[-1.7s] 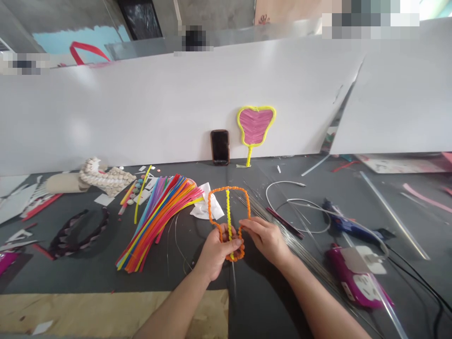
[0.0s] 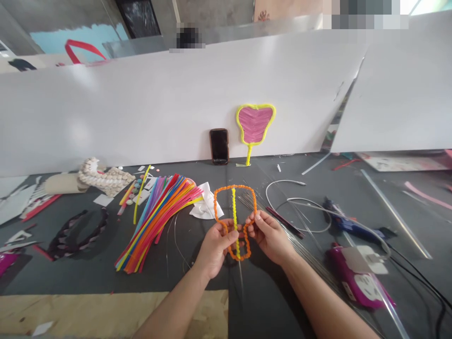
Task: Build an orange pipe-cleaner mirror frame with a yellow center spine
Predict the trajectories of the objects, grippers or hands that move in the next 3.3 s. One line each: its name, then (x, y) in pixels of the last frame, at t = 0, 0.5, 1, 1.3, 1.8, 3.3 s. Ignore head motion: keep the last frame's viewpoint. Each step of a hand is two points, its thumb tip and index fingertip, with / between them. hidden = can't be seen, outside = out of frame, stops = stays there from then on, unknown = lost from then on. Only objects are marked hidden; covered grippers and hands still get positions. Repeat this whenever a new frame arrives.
orange pipe-cleaner frame with yellow spine: (235, 218) (234, 225) (236, 223) (228, 227) stops
left hand: (238, 230)/(234, 224) (214, 219)/(219, 220) (224, 229)/(229, 221) (242, 238)/(237, 233) (239, 235)/(235, 232) (240, 232)/(231, 232)

